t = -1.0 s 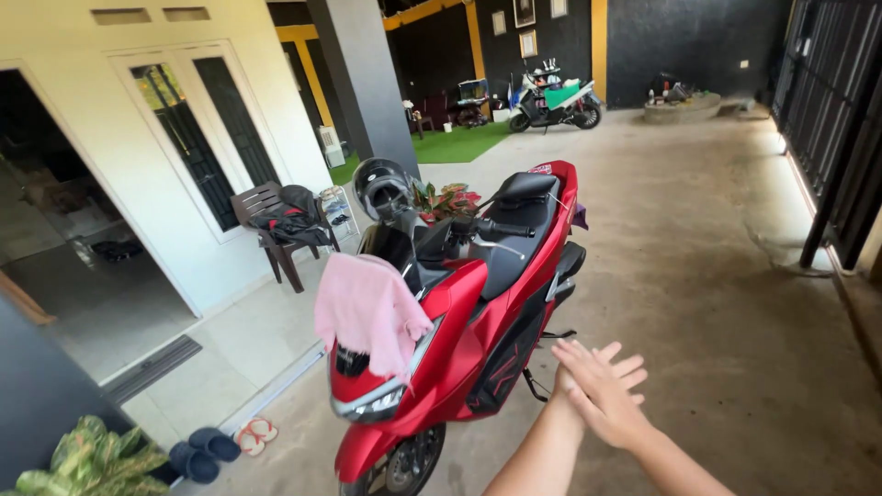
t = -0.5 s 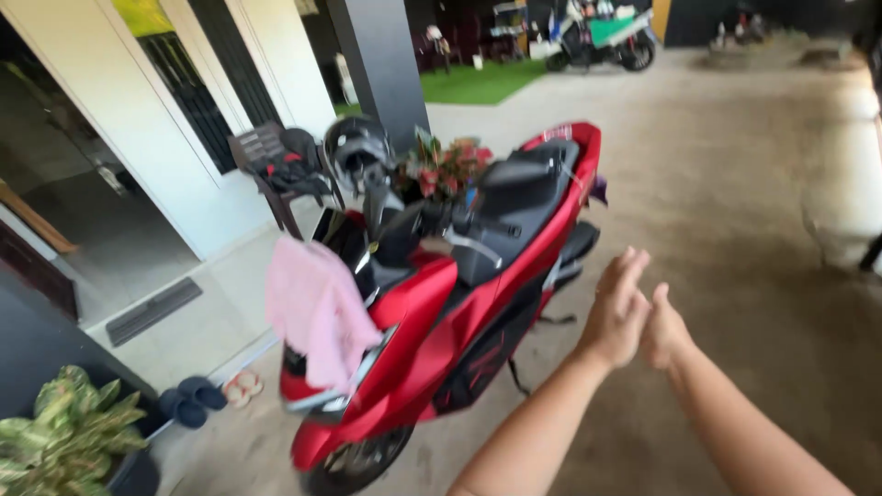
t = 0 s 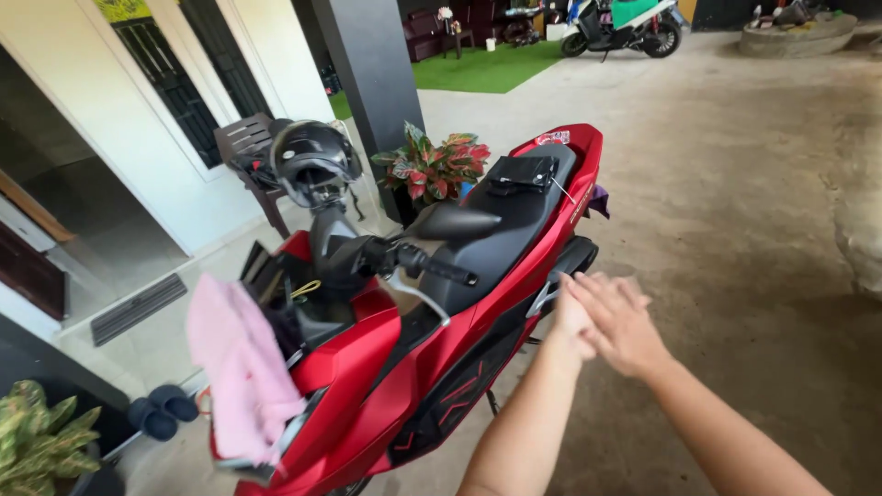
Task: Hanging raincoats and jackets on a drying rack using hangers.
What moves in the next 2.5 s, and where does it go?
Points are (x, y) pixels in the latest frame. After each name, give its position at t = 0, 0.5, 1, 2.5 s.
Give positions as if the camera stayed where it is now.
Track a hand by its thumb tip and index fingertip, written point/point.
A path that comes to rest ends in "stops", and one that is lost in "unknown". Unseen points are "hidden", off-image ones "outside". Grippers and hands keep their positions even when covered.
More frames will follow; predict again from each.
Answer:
folded black raincoat: (521, 174) (521, 174) (506, 138) (486, 118)
left hand: (560, 271)/(609, 272) (550, 235)/(526, 225) (500, 226)/(478, 229) (473, 100)/(471, 106)
right hand: (582, 324)/(577, 284) (618, 141)/(567, 161) (511, 162)/(516, 172) (474, 87)/(466, 94)

